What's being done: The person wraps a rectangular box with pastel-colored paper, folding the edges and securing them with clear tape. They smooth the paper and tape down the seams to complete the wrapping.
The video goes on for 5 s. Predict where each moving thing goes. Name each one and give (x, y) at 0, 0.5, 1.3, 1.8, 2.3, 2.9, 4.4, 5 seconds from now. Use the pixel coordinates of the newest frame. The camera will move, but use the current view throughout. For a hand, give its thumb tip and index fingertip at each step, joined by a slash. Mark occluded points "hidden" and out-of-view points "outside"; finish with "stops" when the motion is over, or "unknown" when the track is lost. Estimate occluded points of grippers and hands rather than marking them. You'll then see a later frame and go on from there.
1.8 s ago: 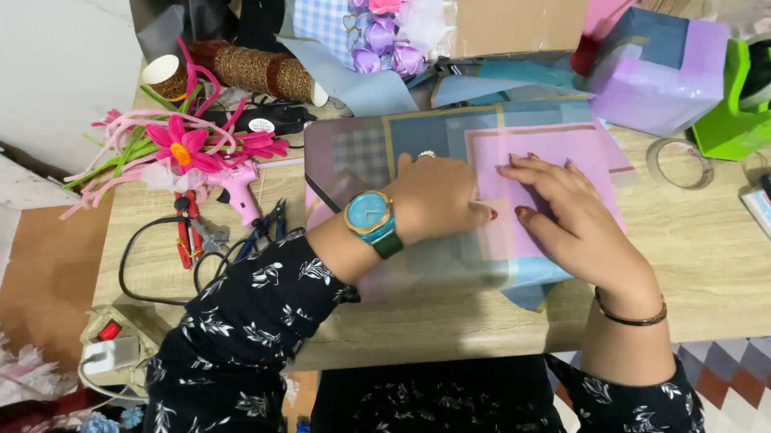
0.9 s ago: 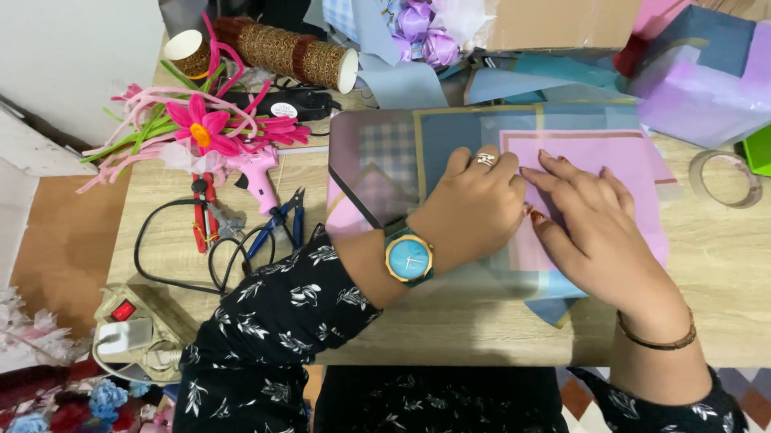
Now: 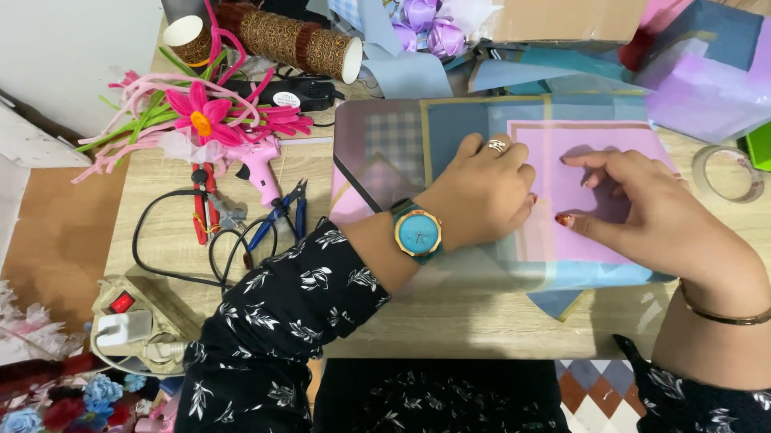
left hand: (536, 194)/(515, 181) (534, 194)/(512, 184) (515, 188)/(489, 190) (508, 187)/(492, 188) (518, 202)/(513, 214) (512, 188)/(506, 215) (520, 193)/(519, 181) (482, 144)/(488, 124)
right hand: (570, 226)/(565, 166) (597, 223)/(577, 163) (590, 219)/(588, 144) (579, 216)/(570, 152) (548, 183)/(523, 159) (559, 174)/(535, 160) (562, 181)/(545, 162) (561, 164)/(560, 117)

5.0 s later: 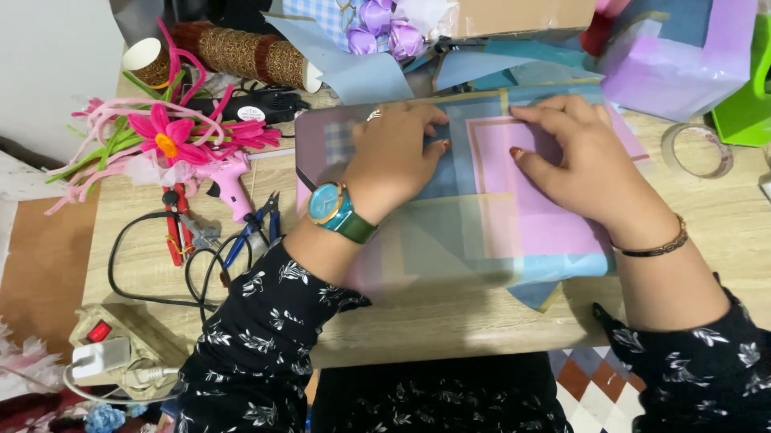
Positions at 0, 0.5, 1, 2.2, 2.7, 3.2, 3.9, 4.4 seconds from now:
left hand: (441, 143)/(446, 123) (440, 127)/(434, 116) (437, 118)/(426, 118) (397, 105)/(405, 93) (411, 117)/(407, 98) (418, 119)/(412, 106) (415, 120)/(438, 95) (416, 118)/(418, 75)
right hand: (518, 157)/(513, 110) (485, 125)/(470, 94) (446, 132)/(448, 97) (424, 98)/(408, 71) (448, 100)/(429, 94) (439, 97)/(430, 101) (454, 107)/(437, 72) (450, 103)/(427, 46)

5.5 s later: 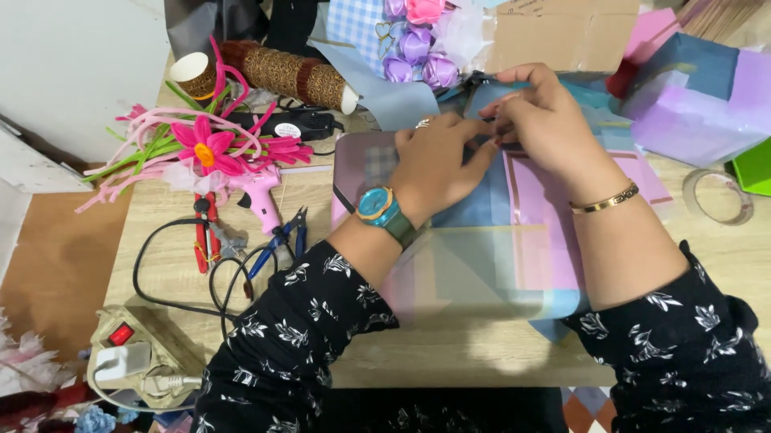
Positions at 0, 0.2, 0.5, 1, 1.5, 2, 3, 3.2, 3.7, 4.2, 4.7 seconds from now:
small piece of clear tape: hidden hidden (495, 130) (500, 127) (500, 128) (503, 124) (686, 337) (719, 362) (726, 358) (712, 331) (673, 348)
left hand: (492, 145)/(496, 135) (487, 147)/(498, 135) (487, 146)/(496, 137) (492, 144)/(492, 156) (491, 144)/(491, 153) (492, 141)/(489, 151) (734, 411)/(736, 349) (724, 375)/(741, 348) (746, 363)/(750, 362) (708, 339)/(724, 315) (660, 360)/(672, 335)
right hand: (516, 105)/(501, 84) (522, 113)/(492, 90) (494, 133)/(486, 121) (506, 124)/(503, 121) (507, 122)/(507, 115) (509, 122)/(509, 113) (722, 325)/(718, 301) (721, 361)/(714, 341) (718, 351)/(719, 340) (716, 333)/(716, 327) (703, 317)/(706, 303)

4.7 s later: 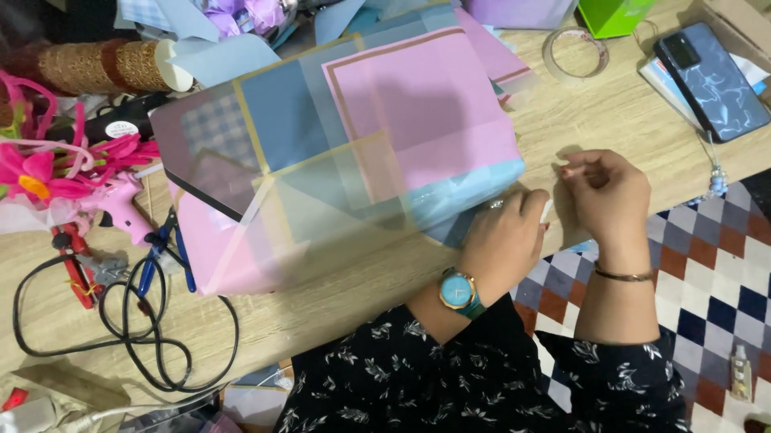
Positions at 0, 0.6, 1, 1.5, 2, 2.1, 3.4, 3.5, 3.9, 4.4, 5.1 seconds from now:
box wrapped in pastel patchwork paper: (337, 150) (337, 150) (334, 153) (348, 146) (352, 147) (354, 146) (356, 145) (354, 149) (348, 149) (342, 148) (351, 159)
small piece of clear tape: (547, 210) (528, 212) hidden hidden hidden hidden hidden hidden hidden hidden hidden
left hand: (540, 225)/(541, 199) (404, 215)/(370, 179) (372, 179)/(320, 147) (347, 116)/(346, 143) (349, 115)/(328, 127) (328, 104)/(294, 107) (327, 42)/(328, 31) (322, 48)/(325, 35) (384, 125)/(349, 111) (396, 222)/(360, 170) (402, 218)/(369, 189)
right hand: (571, 172)/(569, 158) (548, 154)/(557, 138) (426, 166)/(395, 142) (409, 141)/(368, 104) (425, 142)/(371, 110) (424, 143)/(373, 111) (457, 78)/(476, 42) (467, 91)/(480, 45) (438, 168)/(427, 132) (428, 215)/(421, 181) (407, 222)/(425, 187)

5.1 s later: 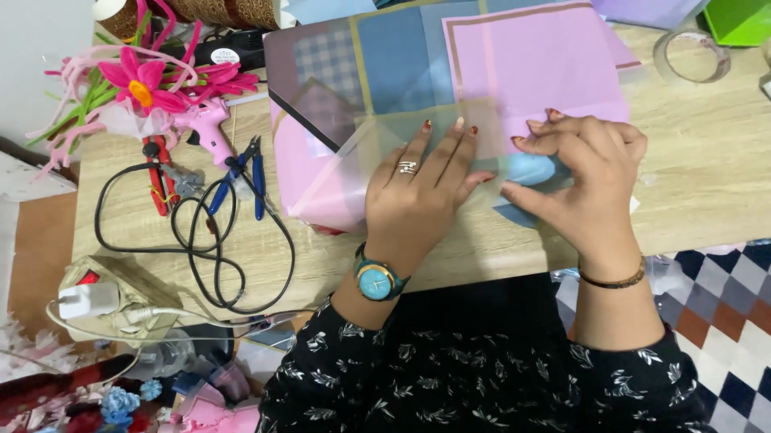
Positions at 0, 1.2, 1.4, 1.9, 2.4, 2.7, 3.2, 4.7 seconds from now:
left hand: (495, 172)/(469, 135) (341, 144)/(322, 145) (350, 127)/(305, 121) (348, 126)/(307, 120) (343, 125)/(307, 132) (337, 131)/(305, 128) (324, 147)/(305, 124) (339, 135)/(324, 145)
right hand: (495, 181)/(522, 147) (415, 185)/(398, 124) (373, 118)/(340, 86) (366, 97)/(332, 95) (354, 106)/(333, 104) (358, 117)/(334, 109) (340, 163)/(318, 103) (391, 103)/(347, 51)

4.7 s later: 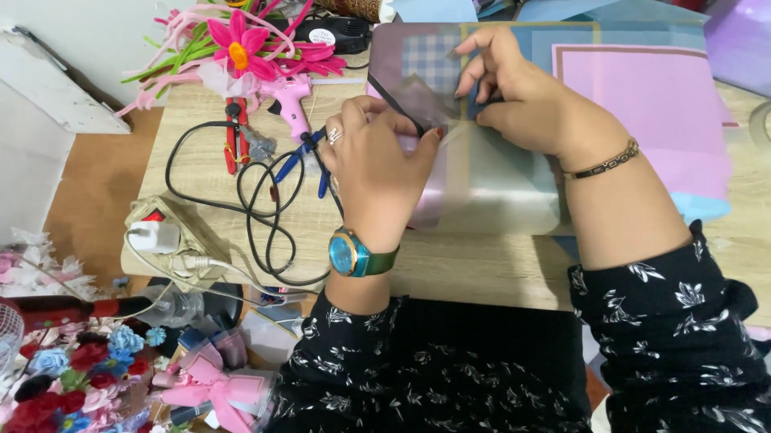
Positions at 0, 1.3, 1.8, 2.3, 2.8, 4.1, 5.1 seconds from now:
left hand: (434, 136)/(415, 142) (454, 143)/(449, 110) (453, 141)/(446, 112) (453, 142)/(448, 112) (451, 144)/(428, 74) (450, 138)/(429, 81) (454, 132)/(450, 129)
right hand: (489, 116)/(461, 57) (471, 116)/(468, 87) (468, 119)/(468, 83) (467, 118)/(468, 84) (452, 109)/(447, 79) (446, 116)/(449, 77) (459, 77)/(437, 87)

